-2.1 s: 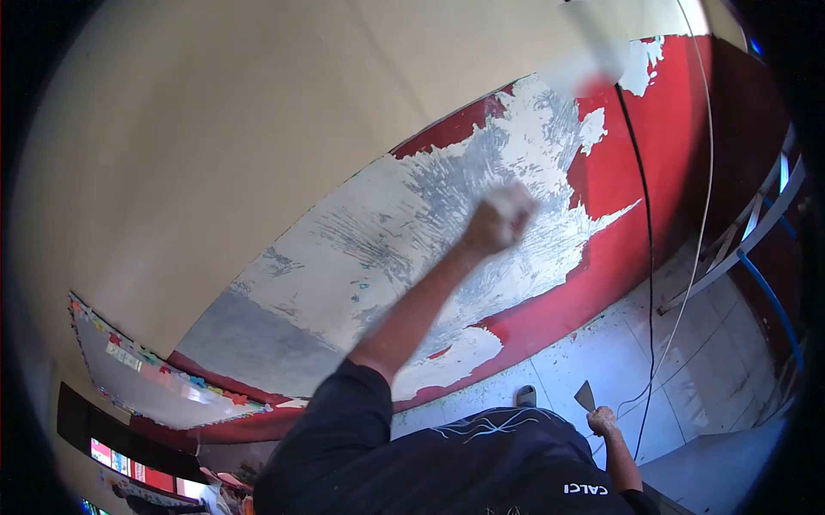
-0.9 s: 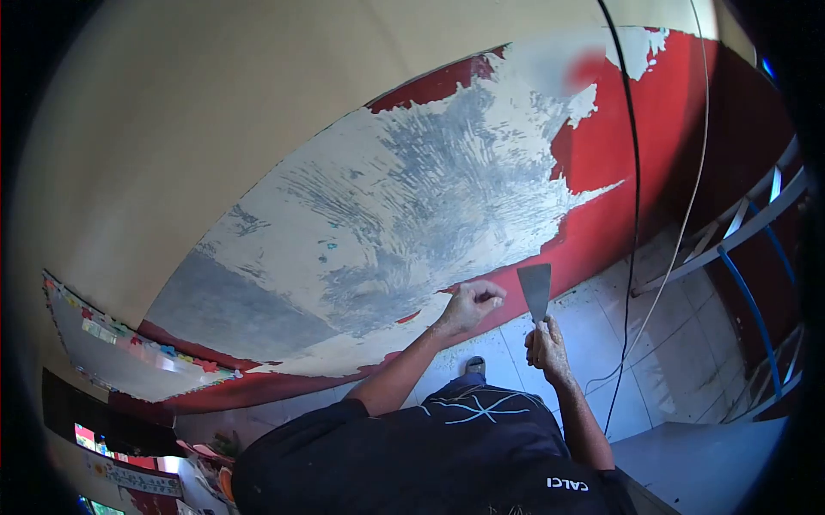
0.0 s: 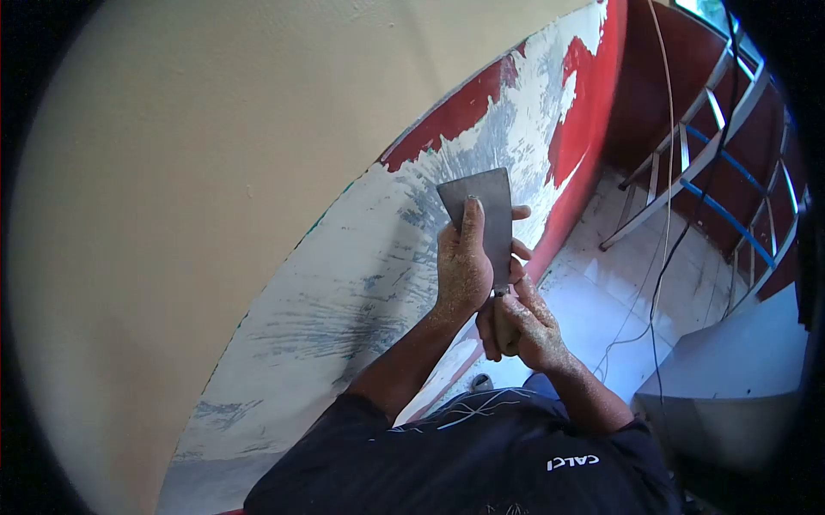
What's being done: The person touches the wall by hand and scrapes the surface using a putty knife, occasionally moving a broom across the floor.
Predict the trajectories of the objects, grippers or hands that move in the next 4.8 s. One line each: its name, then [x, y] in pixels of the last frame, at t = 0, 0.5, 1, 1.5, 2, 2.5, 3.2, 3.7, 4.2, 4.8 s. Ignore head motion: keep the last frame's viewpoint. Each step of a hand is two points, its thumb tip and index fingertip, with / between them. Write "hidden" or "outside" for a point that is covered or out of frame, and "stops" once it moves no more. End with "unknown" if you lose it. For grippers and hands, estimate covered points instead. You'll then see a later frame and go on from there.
metal putty knife: [494, 251] [505, 196] [503, 186] [508, 180] [502, 174] [504, 173] [505, 171] [506, 169] stops
left hand: [471, 198]/[511, 207] [479, 152]/[507, 161] [478, 144]/[503, 153] [483, 140]/[504, 150] [479, 137]/[500, 150] [480, 134]/[498, 141] [484, 133]/[502, 143] [481, 125]/[502, 138] [479, 127]/[498, 136] [478, 124]/[494, 130]
right hand: [510, 294]/[503, 250] [524, 236]/[511, 197] [520, 223]/[509, 186] [524, 223]/[514, 181] [523, 220]/[507, 183] [522, 221]/[512, 181] [520, 216]/[511, 177] [522, 214]/[512, 176] [521, 216]/[510, 179] [520, 211]/[509, 173]

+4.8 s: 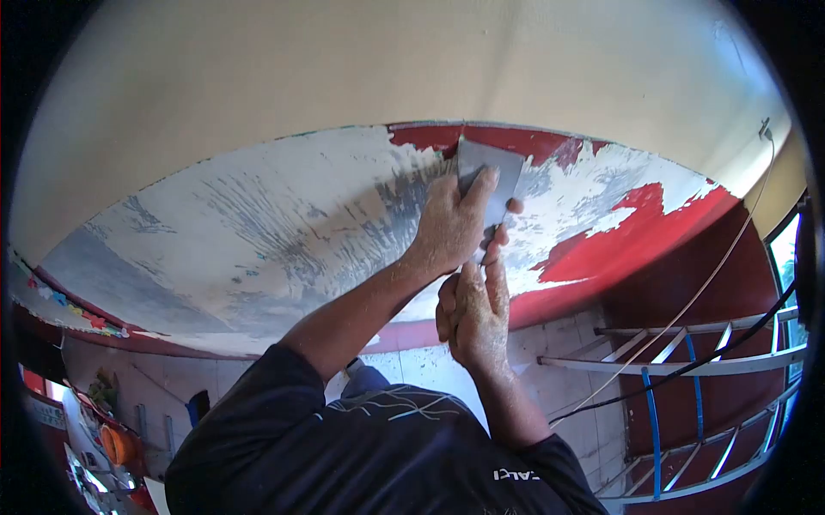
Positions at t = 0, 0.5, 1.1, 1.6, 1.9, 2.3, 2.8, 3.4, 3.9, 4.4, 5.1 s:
metal putty knife: [490, 215] [494, 200] [451, 310] [472, 236] [472, 234] [472, 230] [476, 233] [478, 228] [486, 214] [480, 226] [481, 230]
left hand: [496, 166]/[509, 184] [500, 165]/[509, 191] [456, 270]/[470, 287] [479, 198]/[491, 219] [479, 192]/[488, 208] [479, 190]/[488, 212] [489, 191]/[497, 218] [488, 188]/[496, 208] [498, 175]/[504, 200] [493, 183]/[503, 207] [492, 182]/[502, 206]
right hand: [471, 261]/[495, 228] [472, 255]/[500, 221] [449, 341]/[434, 333] [462, 277]/[457, 256] [461, 270]/[482, 240] [456, 268]/[470, 243] [462, 270]/[482, 236] [462, 268]/[461, 245] [469, 260]/[487, 230] [461, 268]/[467, 240] [463, 267]/[452, 260]

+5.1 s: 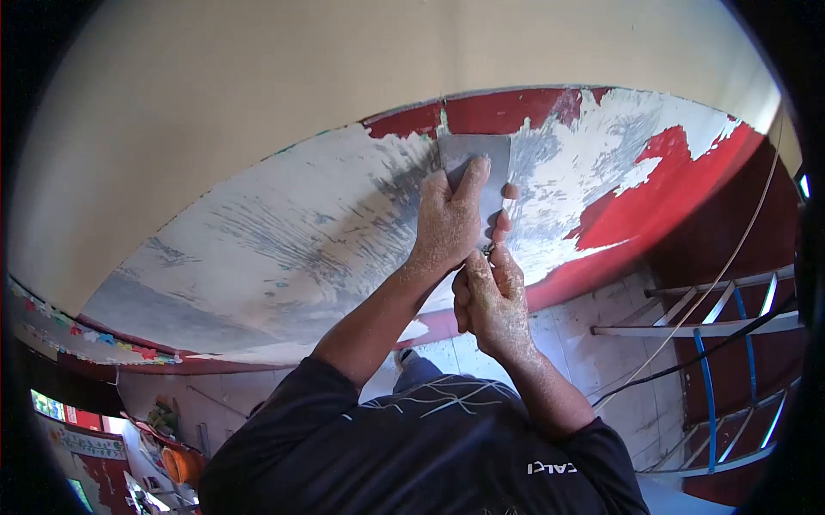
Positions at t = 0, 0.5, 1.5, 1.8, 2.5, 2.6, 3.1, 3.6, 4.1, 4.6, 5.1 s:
metal putty knife: [486, 207] [482, 202] [482, 194] [483, 193] [545, 287] [549, 283] [543, 362] [419, 373] [385, 413] [438, 390] [594, 297]
left hand: [485, 154]/[503, 177] [484, 147]/[498, 160] [484, 138]/[499, 152] [486, 143]/[501, 164] [477, 198]/[424, 138] [525, 253]/[516, 212] [431, 382]/[426, 371] [409, 352]/[409, 347] [387, 392]/[394, 394] [406, 362]/[421, 375] [594, 270]/[607, 271]
right hand: [473, 249]/[465, 243] [466, 246]/[476, 218] [466, 241]/[484, 207] [465, 243]/[488, 213] [526, 316]/[531, 316] [533, 315]/[538, 316] [536, 373]/[540, 350] [432, 393]/[432, 361] [373, 431]/[390, 394] [437, 409]/[442, 391] [597, 327]/[591, 301]

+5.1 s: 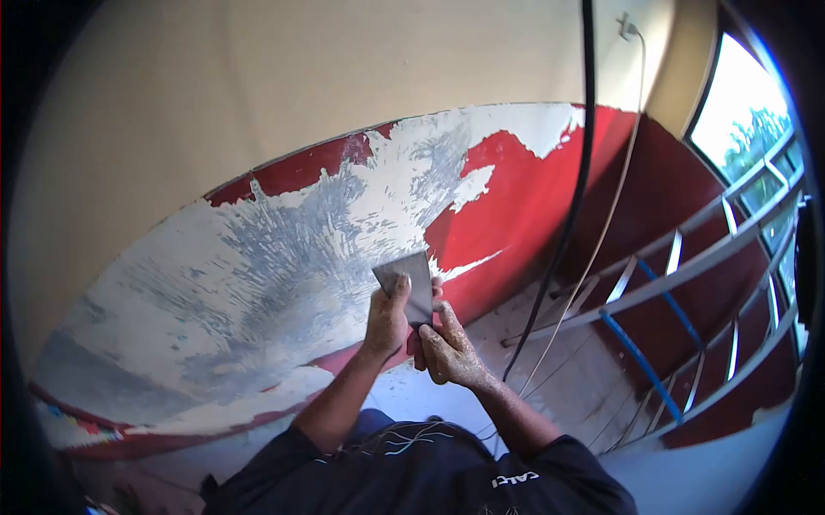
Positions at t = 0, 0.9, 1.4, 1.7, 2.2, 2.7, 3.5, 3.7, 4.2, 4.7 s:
metal putty knife: [415, 300] [436, 180] [438, 170] [439, 168] [436, 167] [432, 166] [435, 168] [432, 158] [430, 166] [427, 165]
left hand: [403, 276]/[425, 276] [413, 144]/[430, 147] [413, 138]/[427, 140] [413, 136]/[428, 136] [408, 134]/[426, 135] [408, 134]/[423, 135] [411, 130]/[426, 135] [410, 122]/[425, 130] [408, 131]/[423, 135] [407, 132]/[420, 138]
right hand: [425, 325]/[419, 305] [446, 213]/[436, 205] [450, 204]/[444, 187] [450, 202]/[450, 180] [446, 200]/[449, 177] [444, 203]/[437, 192] [444, 203]/[446, 180] [440, 198]/[444, 176] [438, 205]/[437, 186] [434, 204]/[429, 196]

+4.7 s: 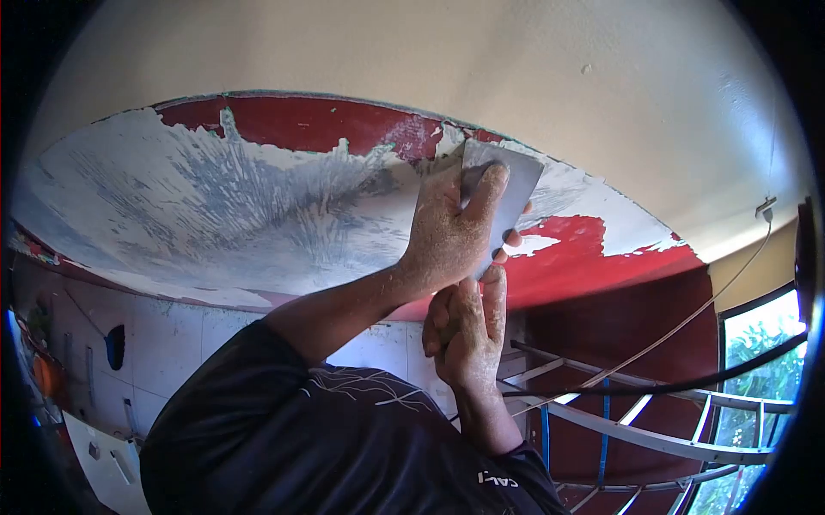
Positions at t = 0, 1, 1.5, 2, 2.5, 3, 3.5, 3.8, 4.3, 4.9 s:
metal putty knife: [499, 225] [498, 238] [527, 232] [528, 229] [532, 228] [529, 226] [526, 227] stops
left hand: [508, 167]/[517, 180] [510, 181]/[518, 198] [540, 176]/[546, 193] [543, 173]/[548, 190] [545, 168]/[549, 185] [542, 171]/[547, 185] [540, 165]/[544, 182] [539, 164]/[545, 183] [535, 168]/[542, 184] [532, 167]/[541, 180]
right hand: [470, 282]/[472, 258] [473, 293]/[480, 264] [506, 291]/[491, 271] [501, 285]/[489, 266] [504, 287]/[495, 269] [502, 285]/[498, 263] [500, 284]/[495, 268] [500, 284]/[497, 260] [496, 286]/[491, 273] [497, 282]/[491, 266]

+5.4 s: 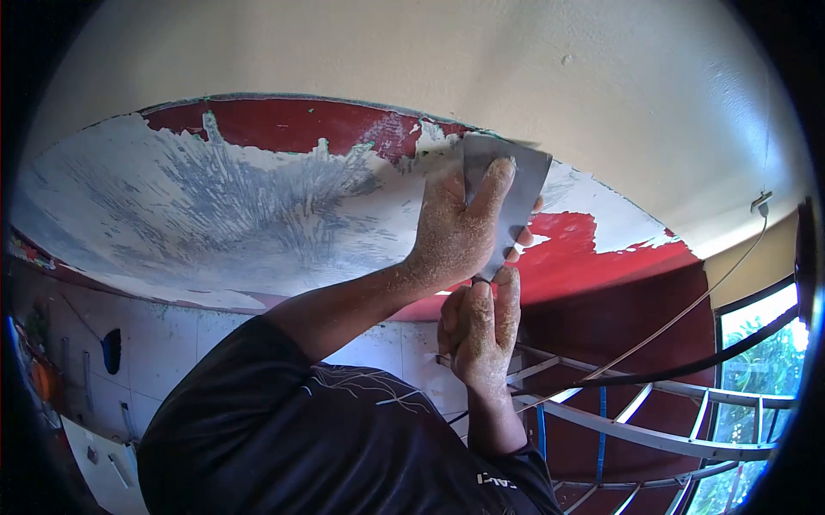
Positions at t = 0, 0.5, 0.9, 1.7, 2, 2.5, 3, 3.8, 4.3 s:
metal putty knife: [504, 225] [501, 222] [496, 220] [486, 223] [485, 220] [488, 219] [482, 221] [476, 215] [469, 214]
left hand: [511, 160]/[524, 175] [508, 157]/[521, 171] [505, 153]/[519, 167] [491, 157]/[507, 173] [493, 155]/[507, 173] [496, 154]/[512, 170] [493, 151]/[507, 168] [483, 146]/[500, 163] [477, 150]/[490, 164]
right hand: [478, 284]/[477, 263] [475, 284]/[468, 274] [474, 283]/[469, 265] [463, 284]/[460, 271] [460, 282]/[459, 271] [463, 282]/[458, 270] [456, 284]/[454, 265] [454, 280]/[450, 269] [444, 281]/[446, 253]

